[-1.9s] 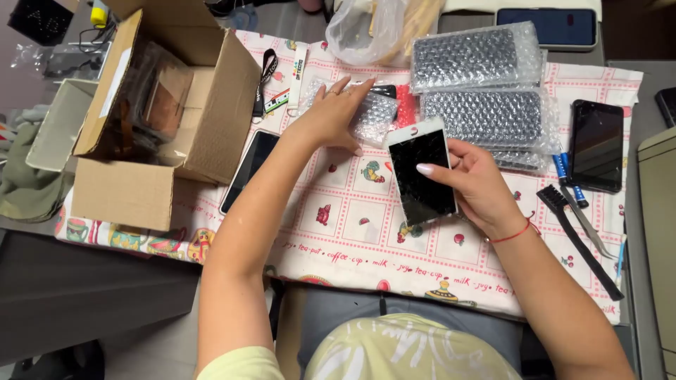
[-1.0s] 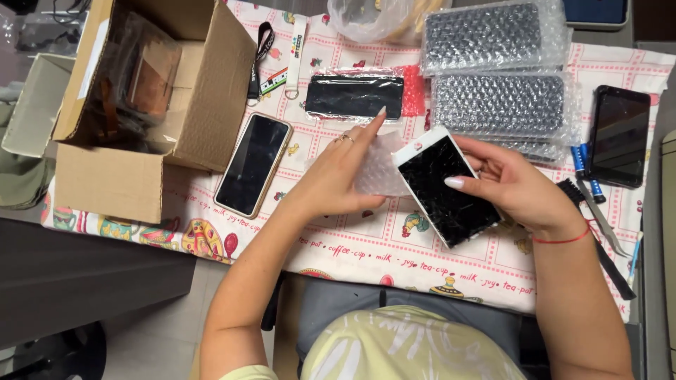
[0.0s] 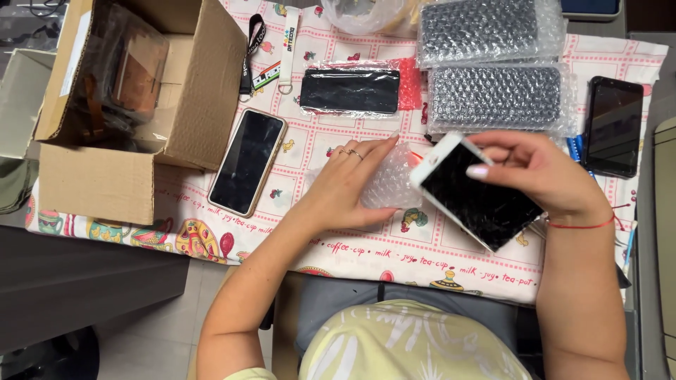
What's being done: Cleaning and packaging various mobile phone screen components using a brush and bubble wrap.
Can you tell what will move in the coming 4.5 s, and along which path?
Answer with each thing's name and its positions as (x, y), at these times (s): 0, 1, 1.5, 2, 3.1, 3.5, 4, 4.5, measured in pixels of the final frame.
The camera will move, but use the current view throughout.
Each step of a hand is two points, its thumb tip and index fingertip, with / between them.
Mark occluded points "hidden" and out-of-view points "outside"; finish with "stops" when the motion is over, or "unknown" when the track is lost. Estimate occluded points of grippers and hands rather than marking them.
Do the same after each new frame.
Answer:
white cracked phone screen: (478, 192) (493, 123) (496, 127) (484, 132) (482, 134) (475, 137) (482, 136) (494, 126)
clear bubble wrap pouch: (378, 179) (426, 187) (427, 188) stops
left hand: (397, 213)/(394, 139) (448, 213)/(416, 141) (453, 210)/(412, 144) (453, 212)/(408, 146) (450, 216)/(409, 151) (447, 213)/(405, 150) (451, 220)/(388, 145) (451, 219)/(401, 148)
right hand: (476, 175)/(459, 145) (503, 124)/(551, 110) (504, 128)/(557, 105) (492, 133)/(543, 116) (488, 137)/(540, 114) (481, 140)/(533, 118) (489, 137)/(539, 111) (502, 131)/(556, 109)

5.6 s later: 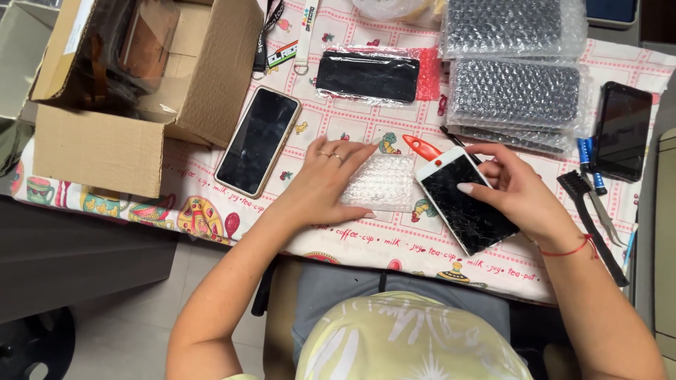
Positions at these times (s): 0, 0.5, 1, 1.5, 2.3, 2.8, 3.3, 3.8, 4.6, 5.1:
white cracked phone screen: (467, 201) (464, 202) (466, 209) (454, 216) (429, 168) (404, 170) (395, 166) (381, 175) (348, 164) (379, 156)
clear bubble wrap pouch: (372, 182) (369, 184) (366, 186) (368, 195) (376, 184) (356, 167) (370, 163) (363, 175) (335, 171) (359, 163)
left hand: (370, 214)/(374, 148) (368, 212)/(357, 150) (366, 212)/(355, 151) (365, 216)/(363, 161) (369, 216)/(366, 158) (353, 188)/(305, 127) (354, 182)/(300, 126) (305, 169)/(345, 152) (313, 169)/(346, 163) (312, 158)/(358, 154)
right hand: (464, 188)/(463, 154) (458, 191)/(454, 159) (462, 197)/(452, 161) (445, 202)/(425, 180) (468, 155)/(446, 132) (446, 161)/(421, 137) (438, 171)/(422, 126) (406, 189)/(388, 129) (344, 177)/(356, 167) (362, 165)/(378, 164)

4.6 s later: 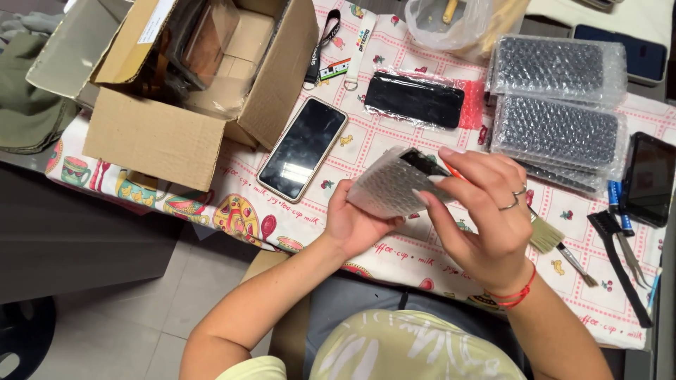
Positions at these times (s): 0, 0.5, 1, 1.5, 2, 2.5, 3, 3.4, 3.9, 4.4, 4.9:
white cracked phone screen: (407, 179) (438, 175) (427, 178) (420, 197) (442, 185) (429, 187) (440, 176) (453, 174) (454, 174) (436, 172) (431, 171)
clear bubble wrap pouch: (393, 185) (420, 180) (423, 181) (421, 195) (437, 182) (433, 185) (440, 174) (454, 172) (456, 173) (442, 170) (440, 168)
left hand: (358, 181)/(390, 179) (363, 171)/(405, 172) (371, 171)/(407, 172) (364, 166)/(385, 171) (366, 167)/(391, 177) (368, 170)/(398, 170) (378, 191)/(392, 181) (388, 195)/(401, 180) (389, 196)/(404, 179) (371, 177)/(383, 157) (366, 172)/(387, 156)
right hand: (422, 191)/(439, 183) (439, 181)/(457, 182) (446, 172)/(465, 179) (482, 200)/(500, 174) (507, 166)/(519, 168) (491, 164)/(499, 153) (509, 159)/(512, 148) (527, 155)/(534, 144) (523, 158)/(538, 149) (498, 189)/(486, 184) (483, 177)/(504, 197)

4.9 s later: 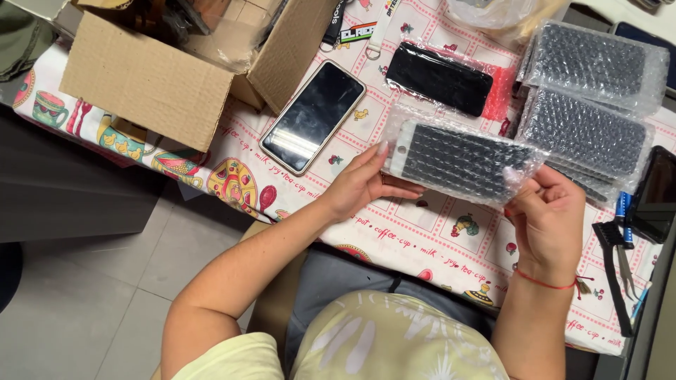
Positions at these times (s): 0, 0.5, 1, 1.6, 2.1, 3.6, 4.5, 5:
white cracked phone screen: (462, 160) (461, 156) (457, 150) (457, 161) (472, 164) (600, 128) stops
clear bubble wrap pouch: (462, 158) (461, 154) (459, 148) (459, 159) (471, 162) (597, 127) stops
black phone screen in clear plastic sleeve: (439, 79) (439, 79) (439, 79) (439, 79) (439, 79) (435, 73) (434, 114) (429, 132)
left hand: (385, 152)/(408, 138) (389, 157)/(393, 154) (387, 153)/(398, 146) (386, 154)/(398, 146) (399, 172)/(414, 164) (419, 217)/(411, 204) (406, 165)/(418, 141) (411, 180)/(423, 156)
right hand: (508, 174)/(527, 197) (521, 178)/(523, 181) (503, 193)/(491, 192) (503, 216)/(532, 199) (509, 191)/(497, 173) (435, 99)/(458, 71) (486, 101)/(473, 115) (464, 136)/(455, 140)

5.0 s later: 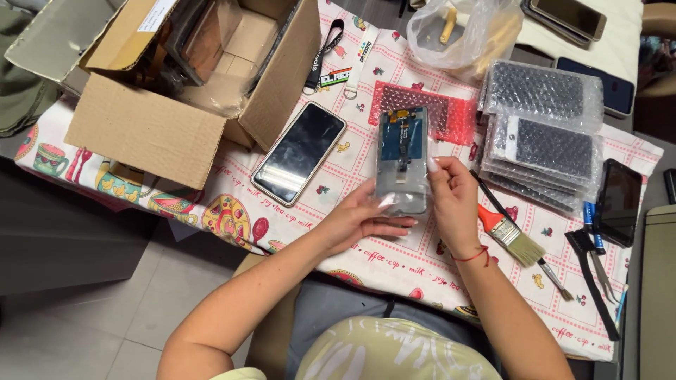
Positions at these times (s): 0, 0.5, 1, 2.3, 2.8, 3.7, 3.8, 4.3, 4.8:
black phone screen in clear plastic sleeve: (402, 160) (411, 168) (412, 157) (280, 89) (243, 94) (233, 89) (231, 86) (137, 101) (134, 99)
orange-handled paintbrush: (490, 218) (490, 218) (490, 218) (465, 148) (388, 182) (385, 150) (341, 198) (431, 163) (468, 141)
left hand: (390, 204)/(400, 182) (398, 220)/(401, 182) (400, 216)/(402, 198) (298, 156)/(299, 152) (270, 159)/(274, 152) (285, 173)/(285, 171) (284, 169)/(286, 164) (235, 178)/(237, 170) (230, 183)/(226, 177)
right hand: (434, 162)/(427, 166) (440, 151)/(440, 154) (454, 133)/(440, 126) (444, 148)/(451, 147) (354, 206)/(355, 199) (361, 152)/(366, 183) (316, 207)/(313, 203) (410, 154)/(404, 165) (448, 138)/(445, 137)

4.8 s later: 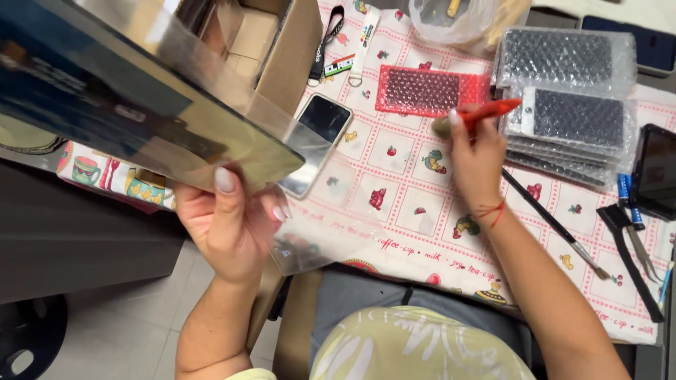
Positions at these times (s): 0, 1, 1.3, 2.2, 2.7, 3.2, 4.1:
black phone screen in clear plastic sleeve: (127, 103) (178, 91) (179, 80) (203, 105) (219, 113) (206, 101) (174, 118)
orange-handled paintbrush: (473, 116) (384, 268) (466, 154) (583, 217) (463, 275) (455, 208) (388, 260)
thin black paintbrush: (549, 216) (549, 216) (549, 216) (567, 186) stops
left hand: (228, 177)/(225, 171) (248, 168)/(244, 173) (253, 169)/(246, 168) (243, 165)/(234, 159) (247, 172)/(244, 153) (250, 177)/(248, 177) (232, 194)/(224, 184)
right hand: (455, 115)/(452, 114) (376, 267)/(380, 287) (462, 155)/(456, 146) (566, 212)/(569, 189) (441, 283)/(421, 278) (441, 198)/(438, 184) (367, 258)/(352, 259)

